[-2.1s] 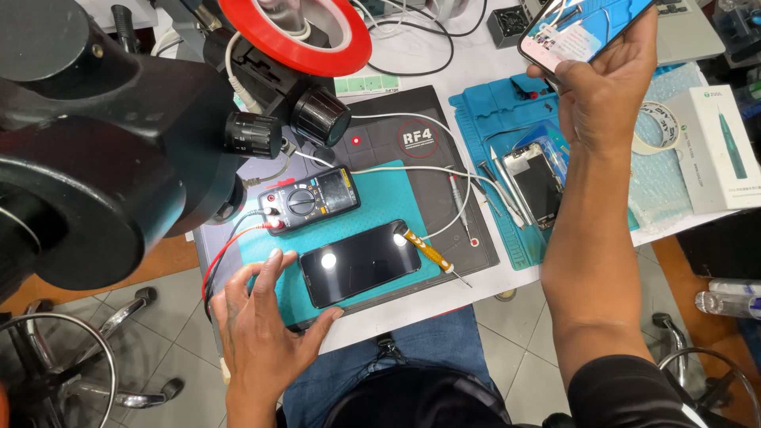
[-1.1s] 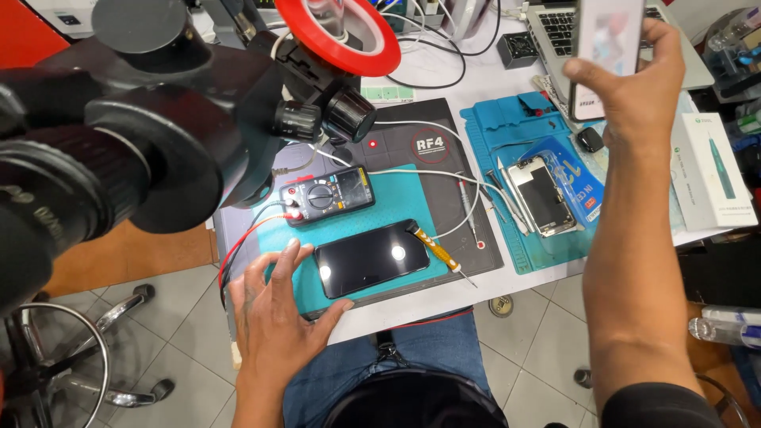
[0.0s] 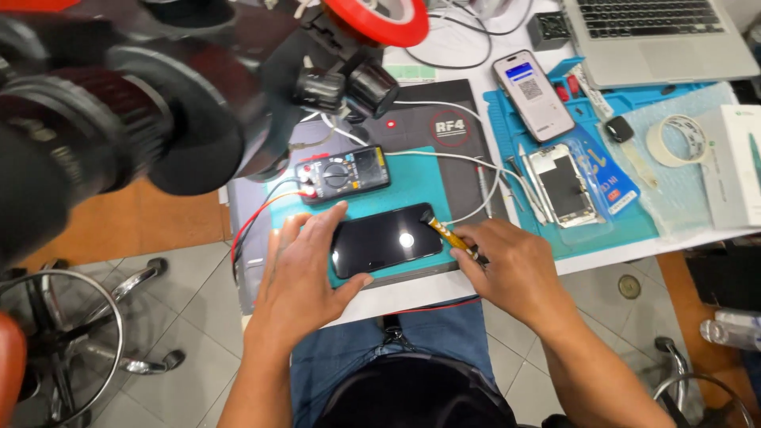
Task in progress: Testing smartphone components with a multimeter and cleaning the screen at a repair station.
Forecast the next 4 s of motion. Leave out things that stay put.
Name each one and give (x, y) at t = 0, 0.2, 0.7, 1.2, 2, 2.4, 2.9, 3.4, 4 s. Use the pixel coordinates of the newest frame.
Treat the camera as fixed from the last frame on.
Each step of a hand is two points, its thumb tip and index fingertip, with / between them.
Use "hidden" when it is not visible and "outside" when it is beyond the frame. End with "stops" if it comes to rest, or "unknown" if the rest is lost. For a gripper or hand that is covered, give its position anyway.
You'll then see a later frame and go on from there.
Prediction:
yellow screwdriver: (452, 238) (553, 190) (518, 213) (514, 209) (509, 198) stops
left hand: (368, 278)/(342, 209) (369, 279)/(342, 214) (368, 278)/(342, 212) (370, 279)/(339, 211) (371, 284)/(362, 206) (360, 287)/(356, 204) (318, 244)/(300, 200) (335, 252)/(324, 211) (336, 248)/(321, 210)
right hand: (456, 249)/(456, 233) (547, 209)/(560, 190) (500, 213)/(512, 203) (536, 217)/(530, 214) (515, 200)/(522, 203) (512, 200)/(523, 205) (509, 199)/(523, 203) (508, 203)/(521, 202) (514, 203)/(525, 203)

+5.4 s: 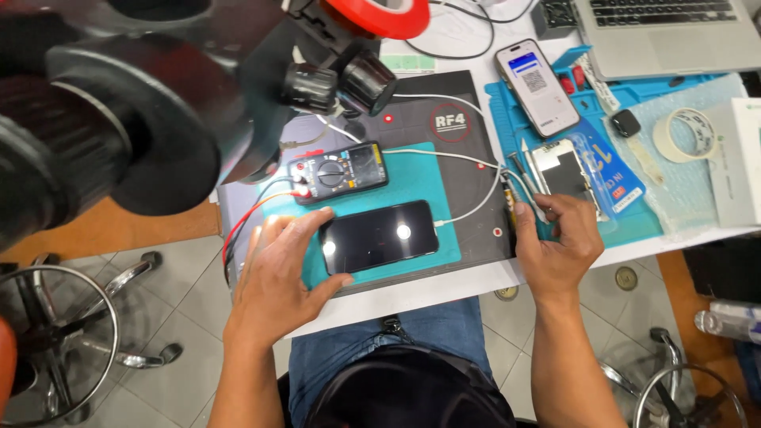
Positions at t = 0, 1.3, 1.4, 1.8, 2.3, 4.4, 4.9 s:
phone screen assembly: (565, 175) (635, 171) (621, 164) (589, 169) stops
clear phone case: (584, 178) (643, 178) (631, 171) (618, 167) (624, 196) (274, 334) (277, 324)
left hand: (352, 279)/(330, 216) (354, 278)/(334, 218) (354, 279)/(334, 217) (352, 278)/(333, 217) (352, 282)/(315, 232) (257, 332)/(259, 292) (261, 324)/(266, 287)
right hand: (525, 201)/(538, 203) (662, 182)/(671, 181) (638, 184)/(642, 177) (618, 178)/(629, 172) (668, 228)/(684, 226) unknown

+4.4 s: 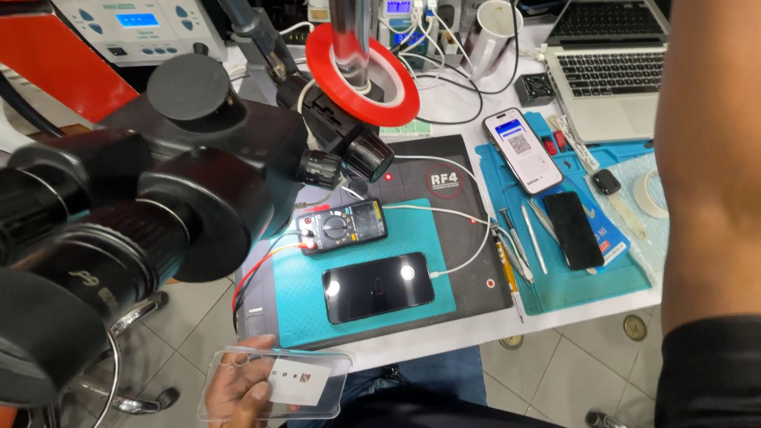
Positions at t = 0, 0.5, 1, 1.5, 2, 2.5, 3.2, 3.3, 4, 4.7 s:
clear phone case: (281, 384) (284, 374) (282, 378) (351, 402) (331, 364) (379, 385) (403, 407) (404, 407) (416, 400) (391, 384)
light green smartphone: hidden hidden hidden (488, 316) (409, 373) (386, 385) (406, 411) (406, 410) (418, 403) (396, 385)
left hand: (266, 382)/(268, 341) (269, 374)/(275, 336) (269, 379)/(272, 333) (343, 396)/(345, 348) (325, 385)/(357, 316) (390, 381)/(390, 332) (408, 400)/(410, 314) (408, 399)/(409, 312) (427, 396)/(426, 344) (388, 362)/(381, 329)

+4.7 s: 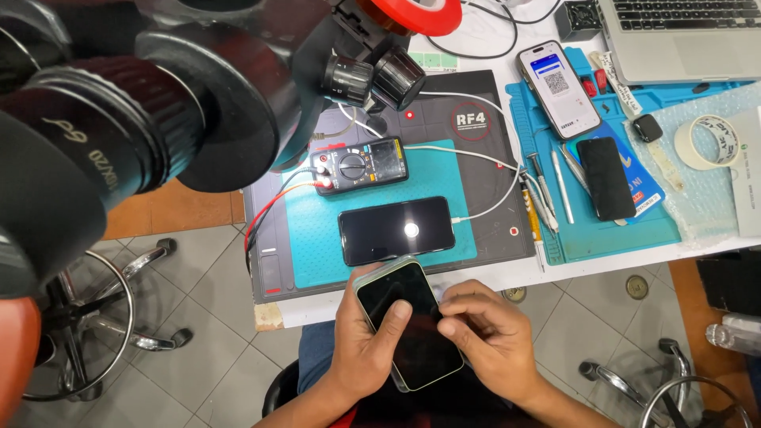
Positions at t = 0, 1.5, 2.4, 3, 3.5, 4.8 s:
clear phone case: (404, 325) (417, 342) (393, 318) (396, 320) (397, 320) (402, 297)
light green smartphone: (409, 326) (417, 346) (394, 321) (398, 322) (398, 321) (402, 299)
left hand: (403, 302)/(395, 270) (420, 319)/(423, 288) (373, 291)/(377, 264) (415, 304)/(392, 268) (407, 299)/(387, 261) (382, 300)/(378, 261)
right hand: (443, 328)/(440, 313) (449, 304)/(439, 294) (440, 353)/(434, 342) (448, 352)/(438, 311) (451, 355)/(456, 321) (452, 338)/(451, 331)

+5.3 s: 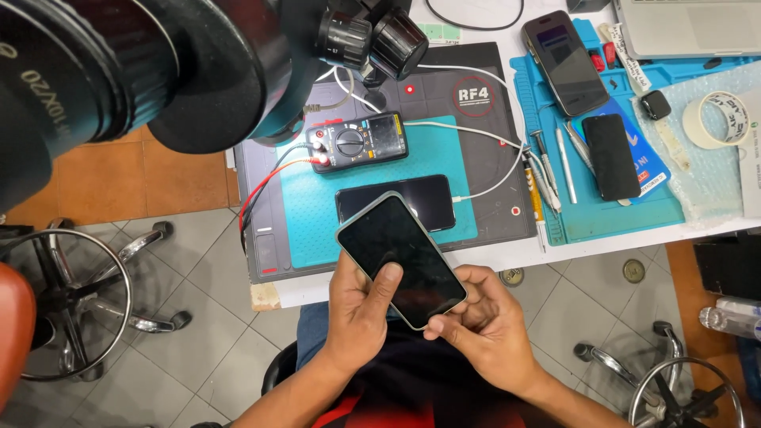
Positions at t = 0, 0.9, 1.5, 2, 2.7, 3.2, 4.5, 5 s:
clear phone case: (401, 259) (342, 280) (355, 285) (356, 282) (355, 276) (390, 248) (372, 269) (375, 284)
light green smartphone: (402, 262) (342, 280) (355, 285) (356, 282) (355, 276) (392, 247) (375, 269) (380, 289)
grey desk drawer: hidden hidden (670, 249) (667, 290) (678, 298) stops
white cleaning cloth: hidden hidden hidden (598, 285) (617, 304) (427, 308) (412, 232) (405, 253)
left hand: (393, 265)/(386, 224) (263, 292)/(370, 253) (285, 297)/(375, 245) (288, 288)/(377, 250) (297, 270)/(374, 240) (339, 244)/(414, 214) (343, 246)/(395, 203) (345, 256)/(412, 227)
right hand: (433, 323)/(450, 276) (706, 280)/(673, 271) (648, 246)/(623, 225) (727, 333)/(712, 331) (643, 325)/(638, 294) (403, 383)/(406, 307) (376, 365)/(382, 227) (372, 379)/(372, 259)

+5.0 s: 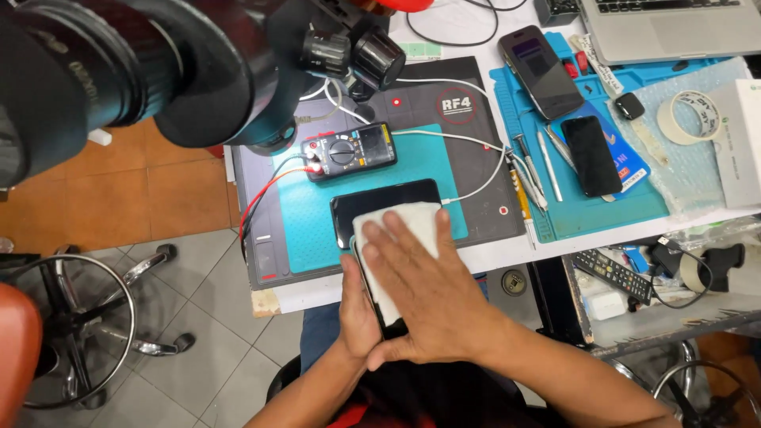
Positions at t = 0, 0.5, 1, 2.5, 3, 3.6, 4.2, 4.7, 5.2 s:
clear phone case: (371, 283) (378, 294) (373, 289) (367, 287) (372, 289) (378, 296) (382, 297) (382, 297) (376, 299)
light green smartphone: (376, 288) (382, 295) (376, 291) (367, 287) (372, 289) (379, 296) (384, 293) (384, 297) (380, 303)
white cleaning cloth: (398, 252) (404, 253) (407, 248) (415, 290) (427, 303) (425, 274) (414, 292) (415, 249) (396, 251)
left hand: (341, 257)/(404, 227) (350, 275)/(388, 240) (340, 266)/(403, 236) (321, 264)/(383, 232) (325, 263)/(391, 233) (336, 264)/(399, 233) (344, 267)/(397, 240) (344, 264)/(398, 234) (345, 278)/(378, 238)
right hand: (371, 375)/(365, 256) (374, 382)/(370, 257) (380, 381)/(373, 255) (392, 413)/(378, 278) (390, 420)/(391, 282) (382, 385)/(391, 253) (389, 397)/(376, 290) (381, 364)/(382, 240) (366, 374)/(366, 244)

